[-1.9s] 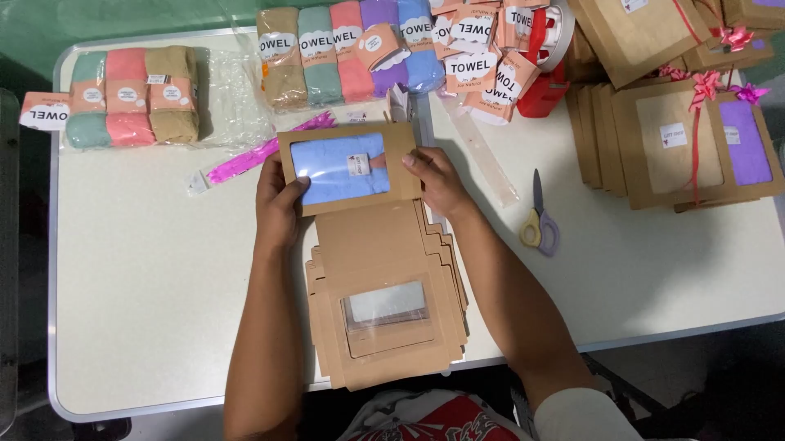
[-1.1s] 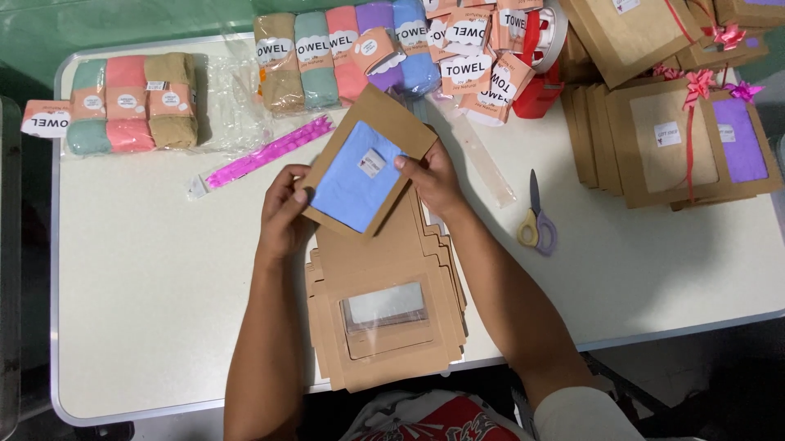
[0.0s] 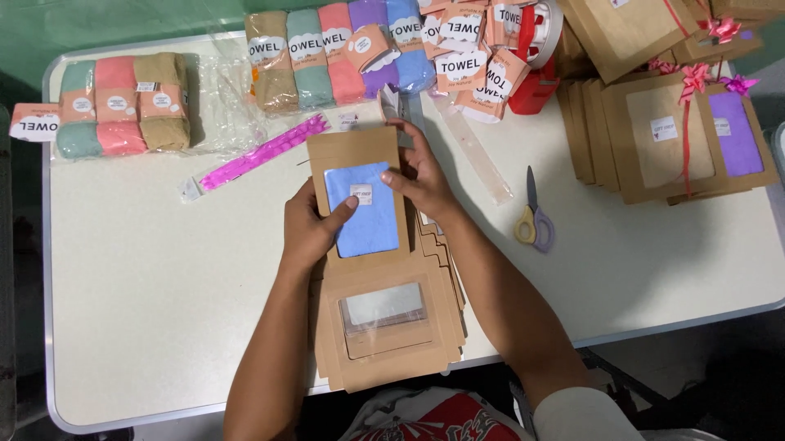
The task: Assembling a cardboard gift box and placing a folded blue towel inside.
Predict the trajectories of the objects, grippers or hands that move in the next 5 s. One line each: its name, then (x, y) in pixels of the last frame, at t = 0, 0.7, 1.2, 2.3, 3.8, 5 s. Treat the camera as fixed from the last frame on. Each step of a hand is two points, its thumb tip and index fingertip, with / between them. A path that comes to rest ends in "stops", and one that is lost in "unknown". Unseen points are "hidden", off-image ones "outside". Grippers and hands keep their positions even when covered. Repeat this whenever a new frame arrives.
brown cardboard gift box with window: (359, 203) (358, 201) (358, 200) (367, 217) (315, 190) (320, 191)
folded blue towel: (362, 211) (359, 210) (359, 208) (363, 227) (306, 181) (312, 183)
small white gift shop label: (361, 195) (360, 195) (359, 193) (384, 223) (308, 203) (314, 200)
left hand: (357, 195)/(345, 190) (333, 190)/(328, 177) (332, 192)/(305, 157) (329, 201)/(337, 185) (279, 204)/(290, 155) (283, 200)/(301, 157)
right hand: (383, 174)/(393, 121) (373, 185)/(389, 121) (383, 175)/(402, 120) (393, 189)/(388, 178) (343, 256)/(326, 216) (346, 247)/(326, 213)

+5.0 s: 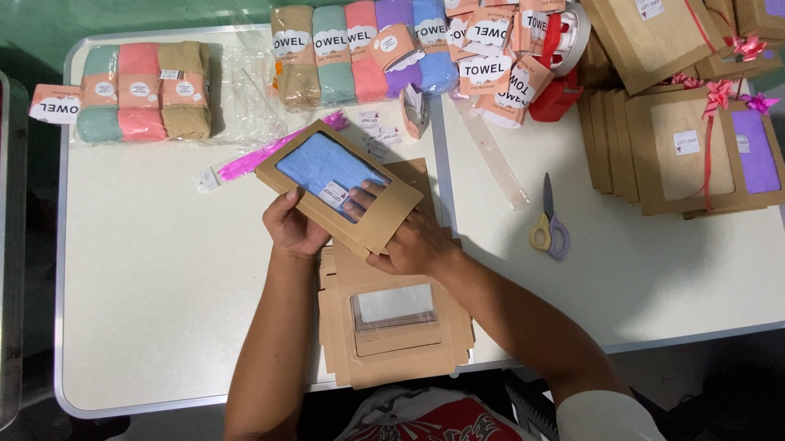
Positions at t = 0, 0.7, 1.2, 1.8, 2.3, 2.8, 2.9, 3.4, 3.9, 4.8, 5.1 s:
small white gift shop label: (334, 194) (350, 182) (347, 192) (348, 194) (345, 193) (347, 200) (349, 200) (349, 197) (348, 193) stops
left hand: (300, 192)/(320, 150) (285, 186)/(306, 147) (284, 188)/(305, 152) (290, 189)/(310, 151) (288, 187)/(309, 151) (291, 189)/(313, 151) (296, 189)/(319, 148) stops
right hand: (363, 242)/(345, 207) (362, 234)/(373, 223) (364, 230)/(377, 226) (364, 229)/(352, 202) (359, 232)/(358, 215) (362, 236)/(348, 214) (359, 238)/(345, 213) (357, 237)/(352, 213) (358, 237)/(344, 207) stops

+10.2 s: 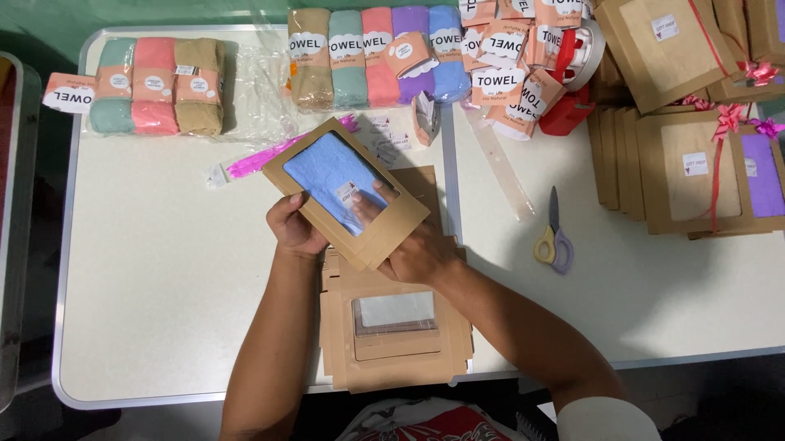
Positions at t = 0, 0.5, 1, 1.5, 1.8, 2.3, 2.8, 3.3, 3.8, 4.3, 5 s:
brown cardboard gift box with window: (345, 191) (345, 192) (346, 191) (346, 191) (346, 191) (344, 189) (325, 174) (343, 165) (369, 161) (387, 192) (373, 178)
folded blue towel: (337, 181) (337, 182) (339, 181) (338, 181) (339, 181) (337, 181) (318, 167) (334, 162) (362, 163) (383, 202) (374, 185)
small white gift shop label: (347, 195) (349, 196) (351, 191) (352, 190) (354, 188) (352, 188) (331, 171) (348, 161) (377, 155) (388, 192) (374, 174)
left hand: (303, 195)/(322, 153) (306, 195)/(328, 152) (305, 194)/(328, 152) (306, 195)/(326, 151) (306, 195)/(326, 150) (305, 197)/(323, 149) (285, 193)/(297, 143) (320, 211)/(312, 158) (249, 179)/(331, 143) (325, 186)/(349, 168) (356, 191)/(324, 135)
right hand: (367, 246)/(352, 208) (372, 242)/(354, 210) (368, 240)/(350, 208) (369, 242)/(346, 211) (367, 241)/(347, 209) (367, 242)/(346, 208) (372, 247)/(372, 211) (397, 202)/(400, 191) (435, 174)/(436, 158) (440, 161)/(442, 157) (399, 187)/(422, 140)

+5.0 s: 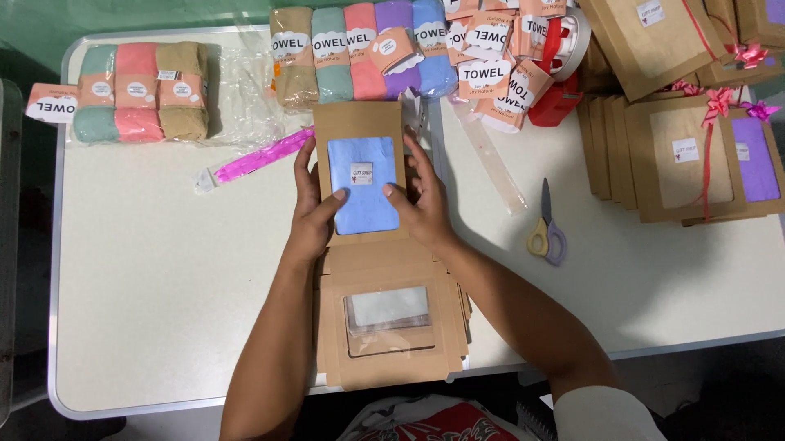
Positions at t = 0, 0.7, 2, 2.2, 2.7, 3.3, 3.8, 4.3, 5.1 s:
brown cardboard gift box with window: (362, 178) (361, 180) (365, 196) (365, 197) (370, 220) stops
folded blue towel: (363, 185) (364, 189) (367, 204) (368, 206) (373, 228) stops
small white gift shop label: (362, 174) (362, 176) (365, 193) (367, 196) (374, 219) stops
left hand: (344, 192)/(310, 136) (339, 194)/(306, 147) (340, 185)/(308, 156) (341, 186)/(312, 149) (334, 179)/(339, 173) (329, 179)/(306, 154) (351, 182)/(336, 163) (343, 181)/(334, 172) (343, 180)/(329, 168)
right hand: (388, 186)/(410, 137) (392, 182)/(406, 140) (378, 190)/(408, 134) (379, 194)/(408, 136) (411, 172)/(404, 173) (407, 172)/(411, 143) (387, 179)/(393, 153) (392, 177)/(393, 162) (394, 175)/(396, 161)

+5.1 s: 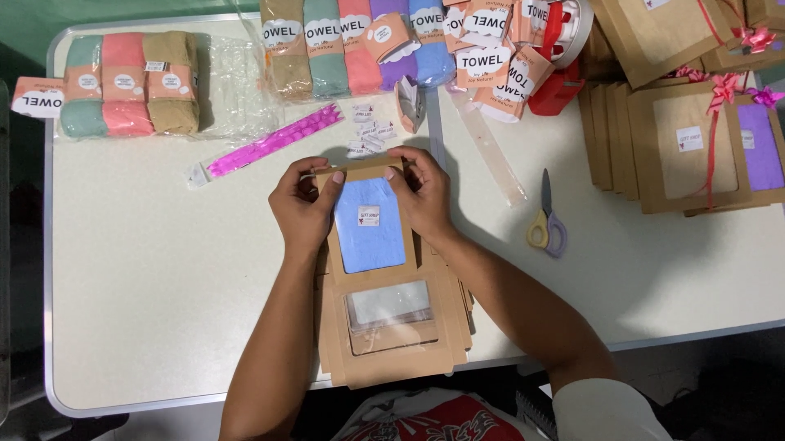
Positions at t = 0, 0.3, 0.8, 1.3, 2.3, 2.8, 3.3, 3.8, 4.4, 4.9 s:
left hand: (338, 174)/(323, 161) (339, 175)/(320, 160) (342, 176)/(322, 163) (312, 167)/(324, 163) (326, 175)/(327, 160) (323, 173)/(330, 160) stops
right hand: (391, 168)/(392, 154) (391, 170)/(393, 155) (392, 169)/(395, 158) (393, 170)/(396, 159) (403, 164)/(397, 158) (406, 163)/(399, 160) (401, 163)/(395, 162) (411, 156)/(396, 159) stops

